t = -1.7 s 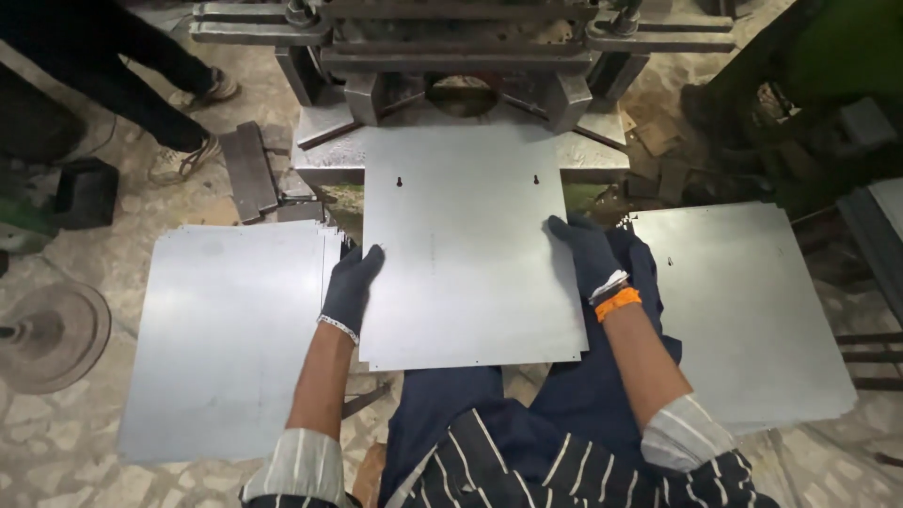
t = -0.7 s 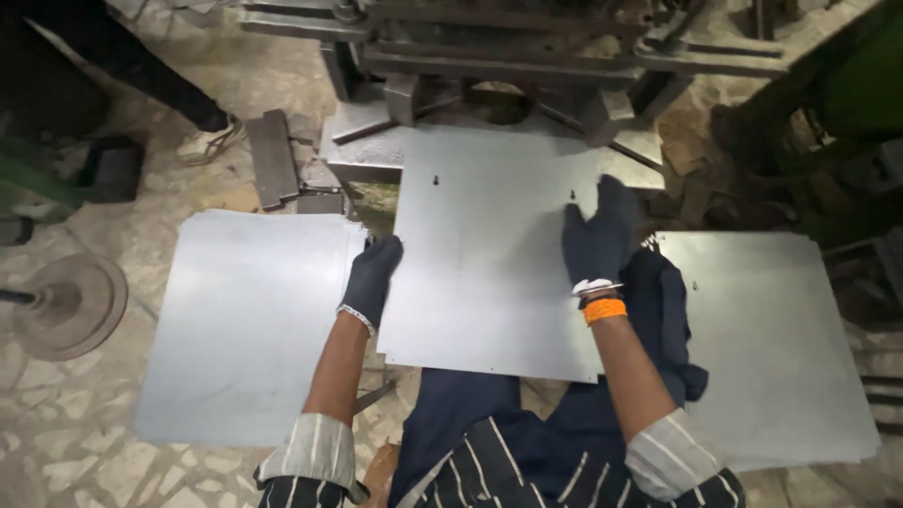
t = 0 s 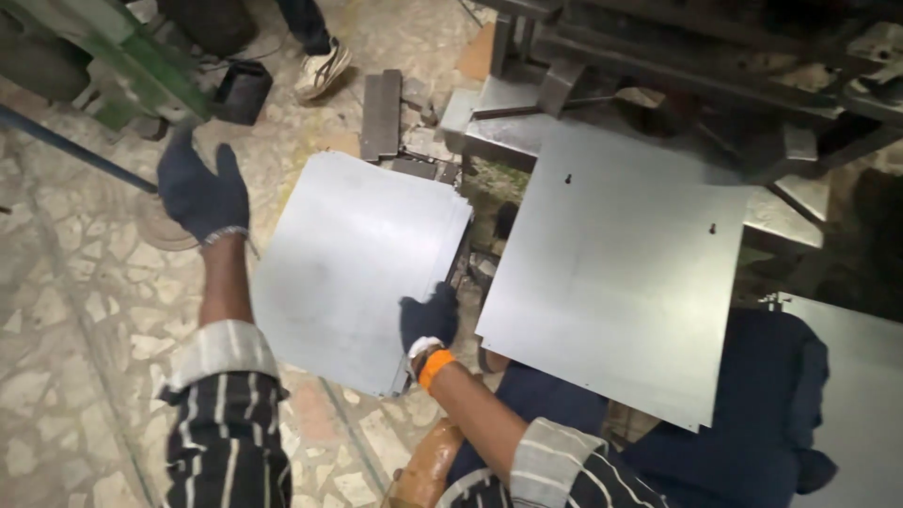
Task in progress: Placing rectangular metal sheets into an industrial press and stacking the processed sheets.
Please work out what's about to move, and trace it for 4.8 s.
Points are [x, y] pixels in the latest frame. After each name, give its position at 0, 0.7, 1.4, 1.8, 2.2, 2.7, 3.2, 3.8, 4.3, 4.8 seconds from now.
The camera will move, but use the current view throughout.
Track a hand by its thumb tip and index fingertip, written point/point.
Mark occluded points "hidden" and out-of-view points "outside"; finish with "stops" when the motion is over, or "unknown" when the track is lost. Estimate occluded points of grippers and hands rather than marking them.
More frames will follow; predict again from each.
rectangular metal sheet: [358, 268] [355, 264] [354, 259] [436, 223] [630, 235] [686, 204] [682, 159] [681, 123] [691, 122] [700, 126]
left hand: [223, 149]/[186, 126] [311, 251]/[272, 232] [383, 277]/[362, 249] [351, 256]/[307, 241] [493, 261]/[484, 212] [571, 183]/[556, 158] [556, 151]/[552, 133] [580, 73]/[566, 80] [585, 77]/[555, 96] [596, 76]/[577, 86]
right hand: [406, 301]/[436, 289] [435, 291]/[461, 290] [399, 286]/[424, 278] [517, 238]/[523, 219] [746, 249]/[773, 226] [809, 218]/[828, 206] [789, 199]/[804, 185] [803, 132]/[797, 125] [821, 133]/[812, 120] [826, 133]/[815, 122]

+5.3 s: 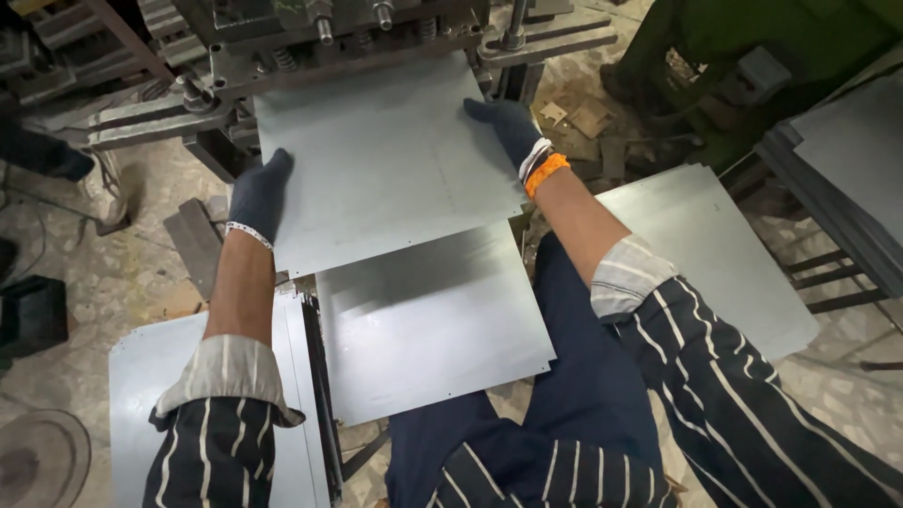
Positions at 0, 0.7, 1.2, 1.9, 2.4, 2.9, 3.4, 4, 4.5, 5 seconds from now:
rectangular metal sheet: [384, 152] [381, 153] [378, 153] [385, 154] [395, 177] [423, 269] [423, 268] [430, 277] [644, 236] [678, 288]
left hand: [286, 149]/[284, 166] [289, 143]/[278, 157] [289, 146]/[278, 164] [290, 141]/[280, 161] [298, 179]/[277, 176] [320, 297]/[299, 281] [349, 289]/[306, 263] [358, 275]/[309, 249] [615, 231]/[551, 195] [639, 267]/[623, 251]
right hand: [469, 106]/[472, 111] [464, 112]/[473, 114] [458, 109]/[470, 112] [456, 107]/[467, 113] [467, 141]/[478, 120] [495, 252]/[504, 230] [460, 253]/[499, 219] [508, 225]/[525, 200] [781, 185]/[800, 162] [747, 277]/[784, 259]

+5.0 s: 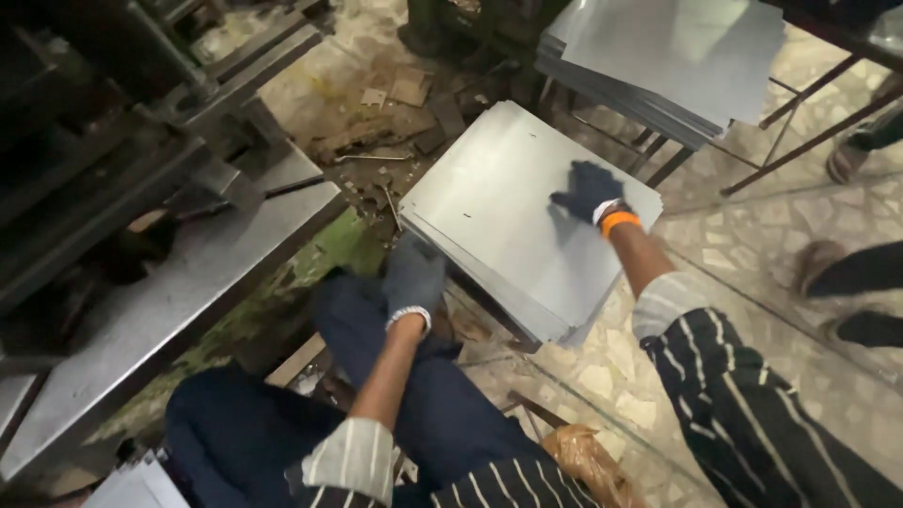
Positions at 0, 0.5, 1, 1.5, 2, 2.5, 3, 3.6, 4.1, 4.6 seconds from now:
rectangular metal sheet: [525, 219] [524, 218] [524, 223] [525, 223] [525, 225] [539, 211] [504, 203] stops
rectangular metal sheet: [138, 488] [138, 488] [138, 488] [138, 488] [138, 488] [138, 488] [138, 488] [138, 488] [138, 488] outside
left hand: [443, 254]/[427, 242] [426, 241]/[407, 187] [433, 235]/[411, 179] [426, 233]/[407, 180] [413, 230]/[396, 191] [387, 210]/[387, 210] [364, 210]/[359, 205] [10, 454]/outside outside outside
right hand: [551, 196]/[573, 161] [552, 181]/[591, 142] [542, 185]/[578, 143] [541, 190]/[572, 144] [506, 180]/[508, 126] [404, 215]/[402, 192] [393, 212]/[393, 182] [25, 476]/[15, 464] outside outside

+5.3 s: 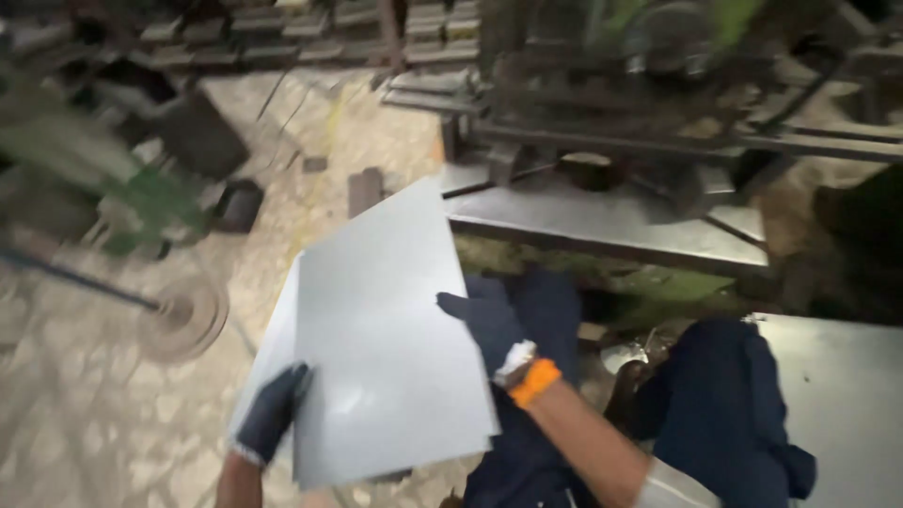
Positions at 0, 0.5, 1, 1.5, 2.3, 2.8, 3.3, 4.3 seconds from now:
rectangular metal sheet: [388, 339] [609, 250] [605, 191] [598, 185] [600, 181] [593, 191] [597, 196] [547, 330]
left hand: [297, 377]/[305, 374] [510, 262]/[501, 251] [519, 187]/[511, 182] [533, 160]/[503, 164] [535, 153]/[504, 163] [530, 152]/[497, 162] [536, 160]/[509, 164] [437, 307]/[446, 303]
right hand: [447, 308]/[447, 296] [708, 249]/[726, 230] [702, 193]/[710, 185] [691, 174]/[700, 168] [683, 167]/[700, 165] [685, 173]/[692, 171] [690, 178]/[699, 167] [619, 305]/[648, 282]

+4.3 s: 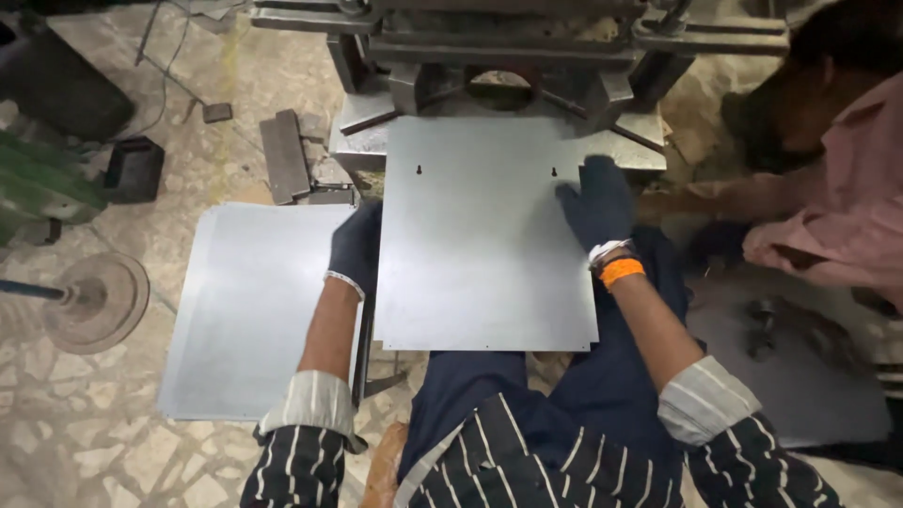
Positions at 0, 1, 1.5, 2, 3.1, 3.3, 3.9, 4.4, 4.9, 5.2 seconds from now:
rectangular metal sheet: [487, 229] [506, 230] stops
rectangular metal sheet: [257, 308] [255, 295] [240, 313] [289, 258] [535, 90] stops
left hand: [371, 210]/[381, 207] [206, 315]/[163, 301] [256, 338]/[221, 328] [218, 330]/[226, 313] [458, 85]/[439, 90] [453, 77]/[435, 84] [459, 68]/[438, 86] [455, 69]/[435, 90] [446, 71]/[439, 95] [460, 63]/[440, 88]
right hand: [550, 190]/[577, 165] [346, 313]/[382, 306] [299, 335]/[335, 312] [377, 235]/[389, 218] [627, 68]/[637, 67] [627, 60]/[637, 61] [629, 59]/[639, 57] [624, 59]/[638, 61] [635, 62]/[634, 62] [627, 54]/[642, 55]

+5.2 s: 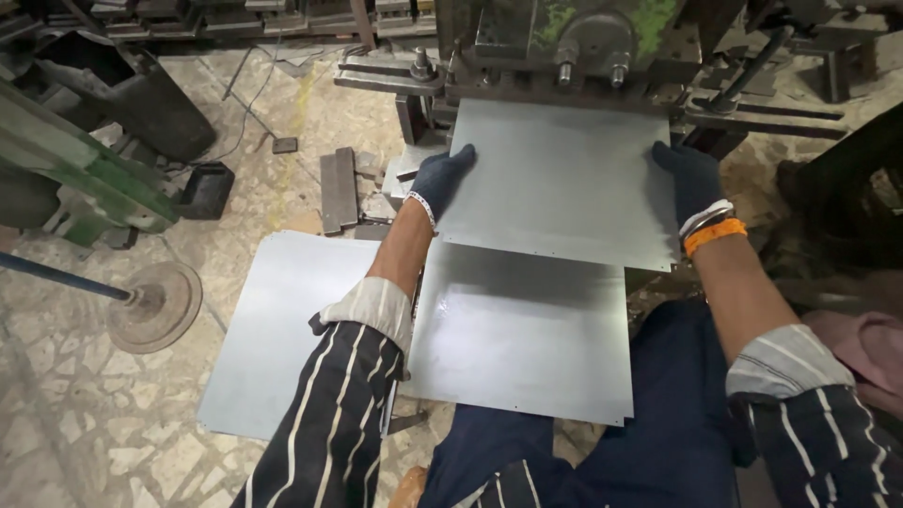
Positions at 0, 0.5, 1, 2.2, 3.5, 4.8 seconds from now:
rectangular metal sheet: [559, 169] [544, 195] [515, 307] stops
rectangular metal sheet: [282, 325] [282, 325] [282, 325] [282, 325] [288, 351] [556, 223]
left hand: [483, 146]/[464, 163] [460, 192]/[438, 172] [422, 311]/[407, 281] [176, 285]/[138, 270] [347, 372]/[317, 356] [459, 222]/[448, 209]
right hand: [650, 140]/[666, 140] [636, 191]/[641, 176] [595, 296]/[617, 282] [320, 365]/[355, 345] [382, 394]/[382, 397] [656, 236]/[677, 226]

